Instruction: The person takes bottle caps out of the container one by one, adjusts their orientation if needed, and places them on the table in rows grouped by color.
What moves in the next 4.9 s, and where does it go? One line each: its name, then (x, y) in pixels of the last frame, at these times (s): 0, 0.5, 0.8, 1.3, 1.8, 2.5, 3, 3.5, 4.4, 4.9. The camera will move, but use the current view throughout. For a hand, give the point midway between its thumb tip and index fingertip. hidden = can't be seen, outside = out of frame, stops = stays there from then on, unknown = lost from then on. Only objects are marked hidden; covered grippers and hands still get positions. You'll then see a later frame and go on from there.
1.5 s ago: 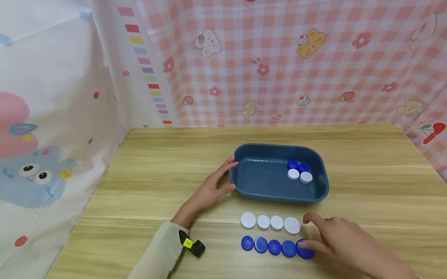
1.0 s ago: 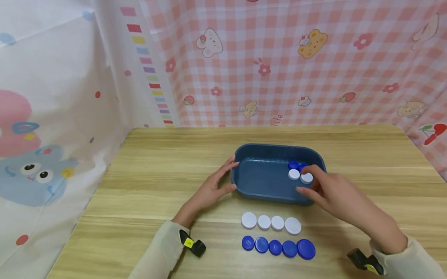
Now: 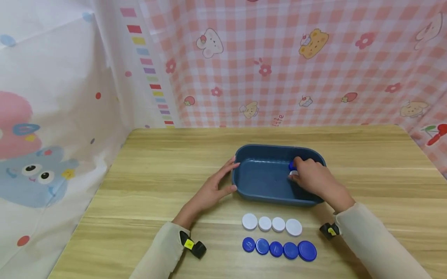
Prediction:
small white bottle cap: (293, 174) (290, 177) (289, 177) (290, 177) (300, 179) (317, 210) (313, 223) (310, 226) stops
right hand: (288, 171) (283, 174) (282, 176) (283, 175) (291, 178) (306, 208) (302, 220) (299, 224) (300, 220) (300, 197)

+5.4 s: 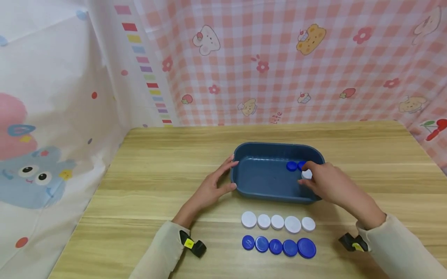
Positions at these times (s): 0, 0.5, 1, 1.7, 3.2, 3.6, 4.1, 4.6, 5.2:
small white bottle cap: (307, 174) hidden hidden (296, 174) (335, 217) (328, 221) (324, 224) stops
right hand: (296, 175) (298, 173) (295, 175) (295, 172) (321, 216) (316, 219) (313, 223) stops

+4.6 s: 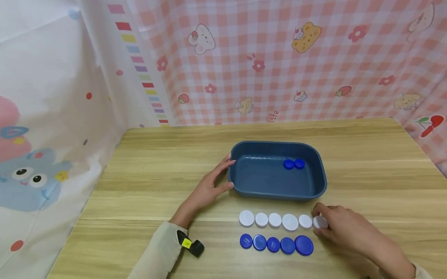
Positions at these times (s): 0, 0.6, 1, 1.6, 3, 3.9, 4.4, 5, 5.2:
small blue bottle cap: (288, 164) (288, 164) (288, 164) (288, 164) (286, 165) (301, 173) (320, 203) (325, 239) (324, 246)
right hand: (309, 220) (308, 220) (310, 214) (296, 180) (280, 165) (293, 172) (309, 201) (312, 236) (311, 244)

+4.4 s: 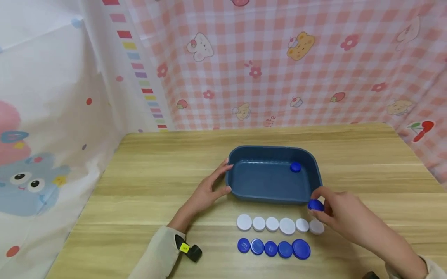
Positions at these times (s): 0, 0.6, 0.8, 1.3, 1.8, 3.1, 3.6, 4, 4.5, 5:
small blue bottle cap: (316, 205) (322, 242) (321, 249) (320, 250) (318, 249) stops
small blue bottle cap: (295, 167) (295, 167) (295, 167) (295, 167) (295, 167) (295, 167) (295, 167) (293, 168) (289, 169) (286, 171)
right hand: (305, 204) (309, 239) (307, 247) (306, 249) (305, 249) (304, 196) (288, 171) (287, 169) (287, 168) (283, 168)

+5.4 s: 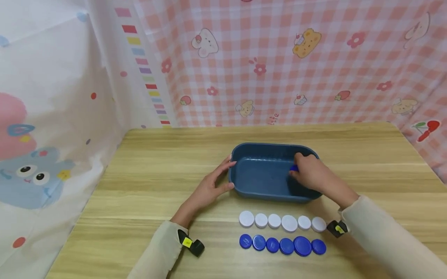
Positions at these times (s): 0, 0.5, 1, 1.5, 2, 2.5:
small blue bottle cap: (294, 168) (314, 178) (334, 205) (344, 231) (339, 245) (337, 254)
right hand: (289, 168) (305, 177) (323, 203) (332, 229) (327, 243) (324, 249)

